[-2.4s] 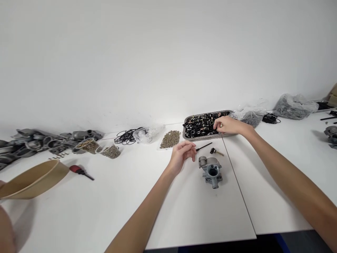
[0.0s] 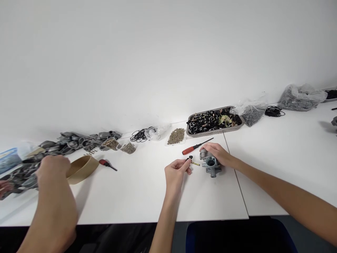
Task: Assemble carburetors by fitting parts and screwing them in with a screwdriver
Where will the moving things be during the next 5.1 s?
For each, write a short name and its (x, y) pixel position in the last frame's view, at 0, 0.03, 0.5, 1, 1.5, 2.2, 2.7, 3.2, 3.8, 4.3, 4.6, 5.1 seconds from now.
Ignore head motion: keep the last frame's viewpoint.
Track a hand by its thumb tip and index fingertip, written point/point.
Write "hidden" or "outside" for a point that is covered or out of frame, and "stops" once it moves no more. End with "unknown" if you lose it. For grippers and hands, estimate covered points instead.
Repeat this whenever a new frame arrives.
red-handled screwdriver: (194, 148) (194, 148) (194, 148) (194, 148) (194, 148) (194, 148) (194, 148) (193, 147) (163, 135) (149, 138) stops
brass shaft with black lever: (192, 161) (192, 161) (191, 162) (204, 163) stops
left hand: (194, 158)/(190, 164) (194, 158)/(190, 164) (193, 159)/(188, 166) (202, 165)/(202, 165) (202, 166)/(201, 164) (201, 164)/(201, 164) (203, 165)/(205, 165) (190, 148)/(191, 146) (158, 126)/(162, 132) (140, 130)/(142, 134) (140, 132)/(141, 135) (144, 134)/(144, 137)
right hand: (203, 145)/(202, 154) (203, 145)/(202, 154) (205, 143)/(204, 152) (205, 144)/(203, 152) (205, 145)/(203, 151) (204, 144)/(203, 151) (205, 144)/(203, 152) (204, 145)/(202, 152) (203, 144)/(202, 152) (206, 128)/(206, 131) (229, 98)/(229, 102) (228, 120)/(228, 121)

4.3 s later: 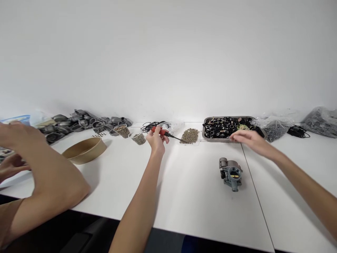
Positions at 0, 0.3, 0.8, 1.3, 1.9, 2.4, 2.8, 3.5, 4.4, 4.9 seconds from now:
red-handled screwdriver: (166, 134) (166, 136) (166, 136) (167, 137) (168, 137) (168, 137) (167, 137) (194, 137) (202, 140) (227, 125)
round brass valve plate: hidden hidden hidden (243, 133) (234, 173) stops
left hand: (160, 124)/(160, 129) (160, 126)/(159, 130) (162, 129)/(161, 132) (162, 129)/(161, 132) (163, 129)/(162, 132) (163, 130)/(162, 133) (163, 129)/(162, 132) (189, 128)/(190, 133) (199, 129)/(197, 135) (235, 116)/(231, 118)
right hand: (233, 137)/(229, 139) (258, 110)/(256, 114) (247, 131)/(247, 132) (240, 131)/(239, 132) (233, 172)/(232, 175) (232, 174)/(227, 164) (233, 174)/(228, 166) (222, 158)/(219, 151) (221, 157)/(222, 157) (230, 154)/(228, 151)

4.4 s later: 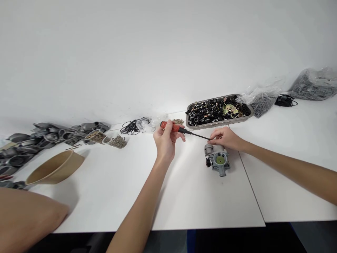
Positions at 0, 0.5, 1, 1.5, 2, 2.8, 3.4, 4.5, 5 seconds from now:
red-handled screwdriver: (181, 129) (198, 106) (186, 113) (202, 125) (202, 124) (207, 128) (215, 126) (214, 128) (212, 130)
left hand: (173, 118)/(174, 125) (205, 92)/(201, 95) (188, 91)/(191, 100) (212, 109)/(209, 114) (214, 108)/(209, 114) (218, 122)/(220, 122) (235, 119)/(232, 112) (221, 127)/(238, 87) (228, 132)/(236, 98)
right hand: (207, 143)/(209, 143) (214, 140)/(213, 136) (228, 178)/(201, 157) (222, 176)/(204, 163) (221, 177)/(204, 164) (222, 177)/(204, 163) (222, 177)/(204, 164) (225, 176)/(205, 162) (220, 156)/(202, 154)

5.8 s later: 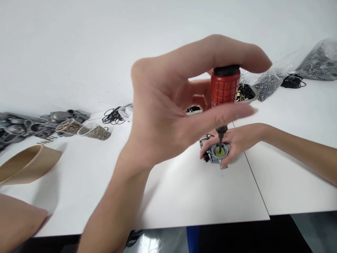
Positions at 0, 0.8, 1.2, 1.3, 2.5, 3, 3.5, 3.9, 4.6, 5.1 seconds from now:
grey metal carburetor body: (218, 153) (217, 152) (217, 152) (217, 152) (211, 161) (211, 161) (211, 161) (211, 161) (223, 151) (224, 151)
red-handled screwdriver: (222, 114) hidden hidden hidden (224, 119) (223, 108) (220, 108) (223, 116) (243, 125) (235, 123)
right hand: (222, 172)/(201, 159) (221, 172)/(201, 158) (222, 172)/(202, 158) (222, 172)/(202, 158) (208, 65)/(203, 84) (225, 65)/(263, 78) (234, 58)/(220, 64) unknown

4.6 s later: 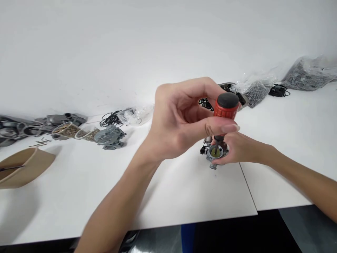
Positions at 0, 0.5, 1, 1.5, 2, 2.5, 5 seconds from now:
red-handled screwdriver: (222, 125) (214, 124) (216, 120) (212, 120) (213, 119) (166, 95) (200, 131)
left hand: (238, 129)/(237, 115) (237, 125)/(234, 96) (244, 115)/(212, 114) (224, 114)/(226, 101) (229, 109)/(213, 99) (149, 70)/(152, 63) outside

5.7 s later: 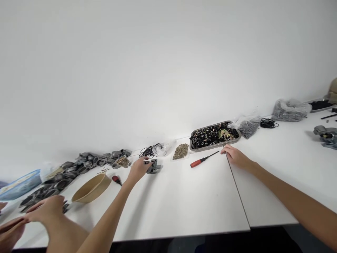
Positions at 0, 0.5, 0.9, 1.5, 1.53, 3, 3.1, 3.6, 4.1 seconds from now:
grey metal carburetor body: (153, 167) (220, 173) (223, 172) stops
left hand: (154, 159)/(151, 159) (218, 169)/(217, 163) (219, 171)/(219, 164) (197, 157)/(196, 158) (197, 158)/(197, 158) (197, 157)/(196, 158) (197, 157)/(196, 158) (194, 153)/(194, 150) (198, 158)/(195, 149)
right hand: (228, 152)/(222, 154) (228, 152)/(222, 155) (228, 154)/(222, 156) (224, 149)/(217, 150) (223, 147)/(216, 148) (207, 137)/(208, 133) (207, 137)/(209, 133) (196, 149)/(195, 147) (196, 155)/(194, 153)

